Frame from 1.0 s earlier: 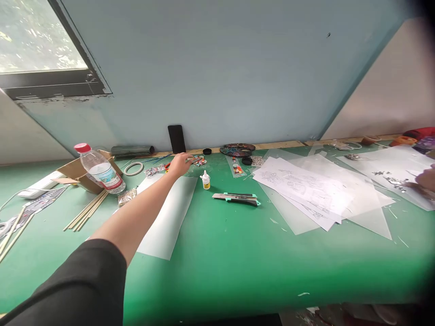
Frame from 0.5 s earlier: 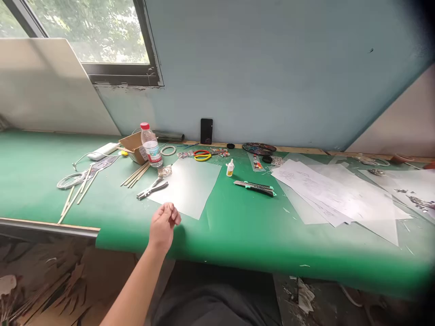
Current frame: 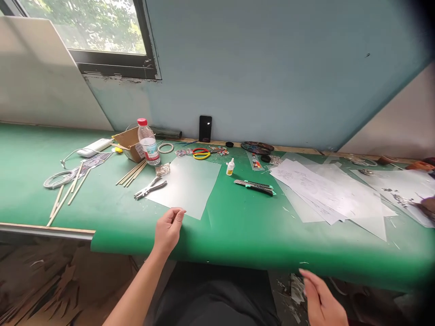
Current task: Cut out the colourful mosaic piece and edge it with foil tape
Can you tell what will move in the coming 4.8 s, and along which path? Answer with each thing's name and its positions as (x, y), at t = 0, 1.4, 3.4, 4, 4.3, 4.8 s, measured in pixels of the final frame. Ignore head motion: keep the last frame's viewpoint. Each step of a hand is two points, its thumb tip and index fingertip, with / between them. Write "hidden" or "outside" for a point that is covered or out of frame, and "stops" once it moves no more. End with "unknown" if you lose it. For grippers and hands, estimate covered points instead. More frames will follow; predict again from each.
black and mint utility knife: (255, 187) (288, 195) (271, 196) (277, 234) (260, 226) (247, 217)
clear sheet with colourful mosaic: (256, 162) (256, 162) (258, 180) (240, 207) (231, 201) (228, 201)
left hand: (183, 212)/(184, 217) (184, 212)/(177, 229) (193, 214)/(186, 230) (236, 216)/(232, 210) (226, 210)/(228, 204) (220, 210)/(221, 198)
right hand: (298, 270)/(294, 262) (278, 203)/(293, 195) (258, 188)/(263, 190) (268, 235)/(265, 236) (251, 226)/(256, 229) (243, 219)/(241, 215)

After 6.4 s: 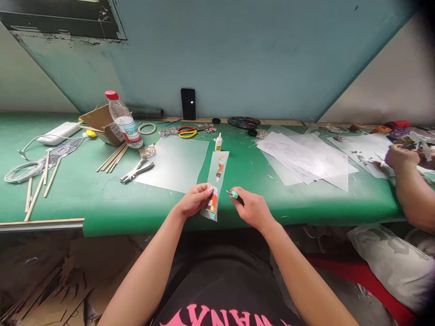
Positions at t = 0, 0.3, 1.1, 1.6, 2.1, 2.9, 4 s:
black and mint utility knife: (235, 196) (234, 198) (233, 197) (229, 193) (225, 191) (226, 188) (232, 179)
clear sheet with colourful mosaic: (215, 187) (214, 189) (211, 190) (210, 190) (208, 193) (209, 195) (208, 191)
left hand: (215, 189)/(211, 197) (215, 191)/(210, 198) (213, 191)/(207, 198) (214, 191)/(208, 198) (212, 190)/(207, 197) (210, 184)/(210, 190) (210, 187)/(210, 187)
right hand: (233, 198)/(231, 196) (229, 199)/(232, 202) (229, 198)/(233, 203) (226, 196)/(229, 199) (222, 194)/(223, 194) (225, 189)/(225, 189) (234, 184)/(234, 183)

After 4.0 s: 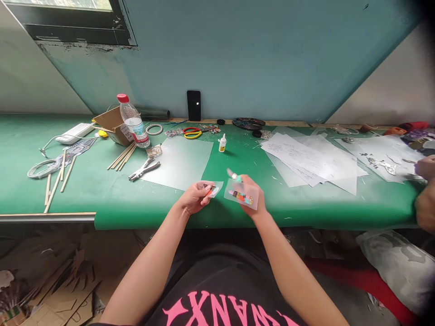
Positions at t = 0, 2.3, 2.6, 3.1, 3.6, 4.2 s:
black and mint utility knife: (236, 178) hidden (257, 144) (266, 142) (254, 149) (241, 132)
clear sheet with colourful mosaic: (211, 189) (234, 154) stops
clear offcut with small mosaic figure: (242, 194) hidden (249, 135) (260, 135) (247, 140) (237, 129)
left hand: (214, 186)/(214, 186) (235, 153)/(231, 156) stops

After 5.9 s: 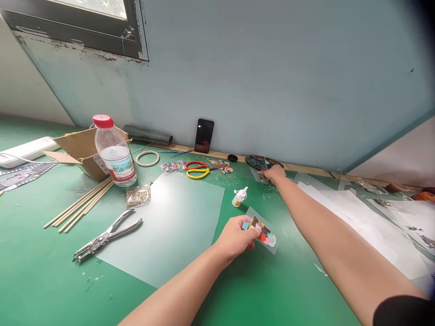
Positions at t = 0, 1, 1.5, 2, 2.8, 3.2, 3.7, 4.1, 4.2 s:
black and mint utility knife: (265, 175) (289, 212) (291, 216) (293, 211) (291, 210) stops
clear sheet with colourful mosaic: (260, 230) (290, 199) (302, 194) (300, 195) (287, 202) (288, 207) (285, 209) (289, 210) (289, 211)
small white glue bottle: (239, 197) (239, 197) (246, 172) (251, 175) stops
left hand: (263, 231)/(259, 232) (247, 204)/(230, 189) (251, 180)/(246, 175) (258, 185)/(251, 182) (270, 198)/(265, 207) (272, 203)/(264, 212) (273, 202)/(265, 212) (267, 196)/(263, 206) (269, 197)/(262, 207)
right hand: (261, 169)/(266, 170) (283, 203)/(281, 206) (290, 197)/(289, 204) (290, 199)/(285, 202) (280, 209)/(280, 211) (282, 202)/(275, 204) stops

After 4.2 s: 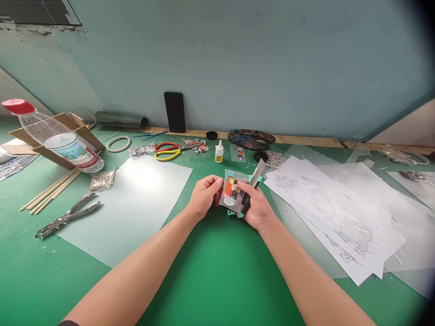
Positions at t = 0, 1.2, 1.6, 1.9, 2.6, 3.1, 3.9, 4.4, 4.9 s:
clear sheet with colourful mosaic: (233, 191) (237, 187) (237, 186) (238, 188) (228, 203) stops
left hand: (224, 177)/(222, 187) (197, 168)/(204, 186) (189, 172)/(200, 190) (186, 167)/(199, 191) (201, 170)/(202, 199) (225, 181)/(213, 215) (228, 182)/(215, 214) (227, 182)/(212, 213) (233, 188)/(213, 213)
right hand: (237, 182)/(239, 183) (241, 179)/(240, 179) (240, 179)/(238, 178) (241, 179)/(239, 179) (233, 184)/(240, 182) (229, 194)/(232, 202) (231, 195)/(235, 201) (229, 193)/(233, 200) (232, 196)/(237, 203)

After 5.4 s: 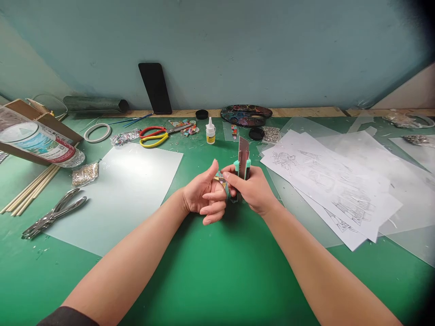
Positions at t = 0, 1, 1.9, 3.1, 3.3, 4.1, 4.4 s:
black and mint utility knife: (243, 167) (246, 164) (244, 166) (254, 169) (260, 170) (245, 174) (239, 177)
clear sheet with colourful mosaic: (224, 185) (224, 185) (224, 185) (224, 185) (224, 185) (211, 193) (210, 182)
left hand: (214, 162)/(202, 198) (205, 157)/(200, 190) (220, 162)/(204, 195) (196, 146)/(190, 162) (216, 169)/(212, 165) (218, 183)/(211, 166) (199, 172)/(200, 150)
right hand: (222, 173)/(224, 179) (228, 168)/(228, 173) (226, 172)/(228, 178) (244, 156)/(243, 160) (255, 149)/(257, 161) (227, 172)/(233, 168) (233, 166)/(227, 177)

